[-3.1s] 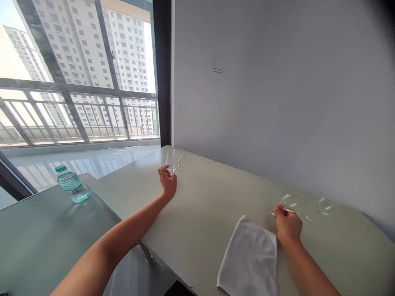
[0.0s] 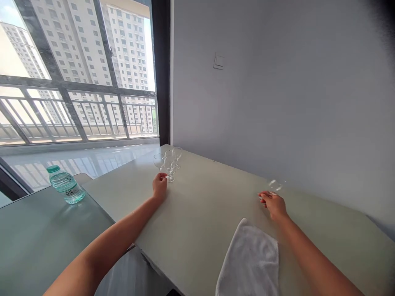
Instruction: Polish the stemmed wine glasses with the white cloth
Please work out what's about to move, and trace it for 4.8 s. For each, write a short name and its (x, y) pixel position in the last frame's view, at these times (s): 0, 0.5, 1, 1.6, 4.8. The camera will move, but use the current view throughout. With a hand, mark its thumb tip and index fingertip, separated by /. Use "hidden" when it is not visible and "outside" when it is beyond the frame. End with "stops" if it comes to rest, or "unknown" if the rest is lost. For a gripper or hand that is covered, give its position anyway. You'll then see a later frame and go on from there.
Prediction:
white cloth: (249, 263) (249, 263) (249, 263) (249, 263) (238, 252)
small stemmed glass: (273, 188) (208, 175) (188, 170) (183, 167) (174, 169)
left hand: (165, 180)/(167, 177) (167, 181)/(170, 179) (167, 180)/(170, 179) (167, 181)/(170, 179) (180, 175)/(175, 173)
right hand: (262, 195)/(261, 194) (204, 183)/(204, 180) (187, 178)/(188, 172) (185, 175)/(188, 168) (227, 235)/(222, 223)

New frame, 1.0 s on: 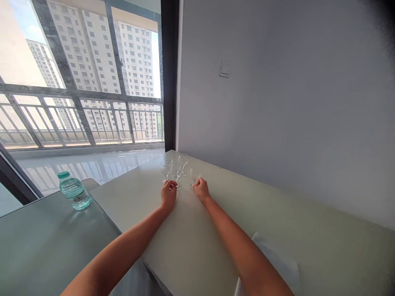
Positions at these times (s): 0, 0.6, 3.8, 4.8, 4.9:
white cloth: (276, 265) (276, 265) (252, 268) (291, 238) (278, 234)
small stemmed glass: (195, 178) (190, 174) (181, 176) (237, 206) (239, 205)
left hand: (174, 188)/(177, 186) (174, 188)/(176, 186) (187, 182)/(182, 180) (230, 208)/(228, 196) (231, 210)/(230, 197)
right hand: (193, 185)/(195, 179) (192, 182)/(195, 174) (239, 250)/(233, 236) (316, 235)/(284, 216) (292, 231)/(269, 211)

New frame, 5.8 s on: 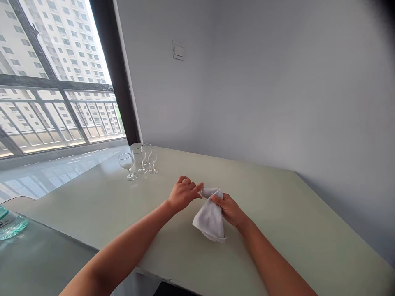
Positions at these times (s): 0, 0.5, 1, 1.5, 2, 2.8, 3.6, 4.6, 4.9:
white cloth: (210, 217) (211, 209) (216, 214) (210, 216) (222, 193) (230, 206) (211, 187) (208, 204) (205, 207)
small stemmed glass: (209, 193) (212, 190) (214, 193) (208, 198) (195, 176) (221, 211) (207, 189) (213, 183) (202, 194)
left hand: (202, 195)/(204, 186) (204, 195)/(205, 185) (206, 197)/(205, 195) (202, 202)/(197, 205) (193, 183)/(194, 186) (210, 209)/(213, 203) (203, 195)/(207, 194) (202, 190)/(207, 179) (209, 193)/(203, 184)
right hand: (214, 196)/(212, 202) (215, 193)/(212, 195) (218, 198)/(214, 198) (212, 209)/(206, 208) (227, 193)/(220, 180) (225, 186)/(224, 196) (224, 186)/(213, 183) (211, 199)/(209, 196) (207, 205)/(204, 203)

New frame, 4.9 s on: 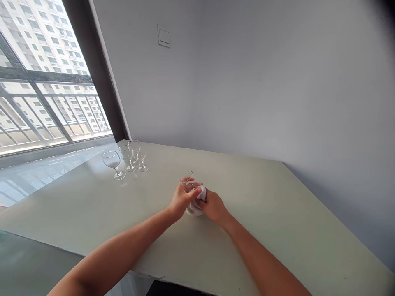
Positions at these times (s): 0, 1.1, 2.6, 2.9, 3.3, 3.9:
white cloth: (197, 202) (195, 206) (202, 197) (202, 197) (204, 193) (189, 211)
small stemmed glass: (193, 190) (185, 182) (185, 185) (185, 184) (182, 183) (181, 177)
left hand: (200, 189)/(195, 180) (195, 186)/(187, 178) (200, 191)/(200, 187) (198, 190)/(199, 187) (197, 188)/(197, 185) (193, 182)/(191, 180)
right hand: (199, 201)/(196, 198) (194, 204)/(197, 201) (202, 194)/(200, 187) (201, 194)/(200, 189) (209, 185)/(201, 188) (195, 186)/(194, 185)

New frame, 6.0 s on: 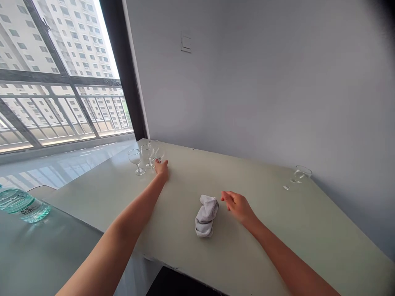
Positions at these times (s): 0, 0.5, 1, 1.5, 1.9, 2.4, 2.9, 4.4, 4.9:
white cloth: (206, 216) (208, 209) (227, 189) (233, 178) (217, 181) (217, 193) (218, 196) (219, 191) (246, 179)
small stemmed glass: (160, 156) (179, 164) (196, 166) (207, 171) (211, 175) (218, 183) (221, 188) (221, 187) (217, 176)
left hand: (167, 161)/(160, 157) (185, 164)/(183, 165) (196, 173)/(197, 173) (206, 179)/(200, 168) (208, 180)/(203, 169) (214, 190)/(213, 177) (214, 189)/(212, 188) (213, 189)/(206, 191) (210, 183)/(208, 191)
right hand: (224, 191)/(223, 199) (215, 192)/(212, 190) (235, 177)/(235, 178) (250, 169)/(249, 172) (226, 180)/(222, 171) (222, 187)/(215, 182) (224, 191)/(218, 187) (223, 196)/(216, 184) (248, 183)/(237, 175)

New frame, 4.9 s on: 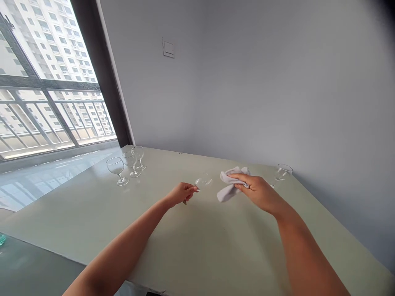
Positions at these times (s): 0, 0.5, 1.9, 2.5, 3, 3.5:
white cloth: (232, 183) (224, 206) (208, 217) (197, 201) (188, 224) (195, 231)
small stemmed glass: (203, 182) (214, 198) (193, 186) (186, 185) (178, 172) (199, 192)
left hand: (198, 189)/(197, 198) (205, 200)/(203, 197) (201, 190)/(198, 185) (194, 184)/(190, 186) (187, 175)/(179, 170) (205, 198)/(196, 181)
right hand: (234, 186)/(223, 178) (214, 184)/(209, 189) (198, 197)/(197, 198) (199, 210)/(191, 209) (183, 240)/(177, 212) (195, 200)/(193, 203)

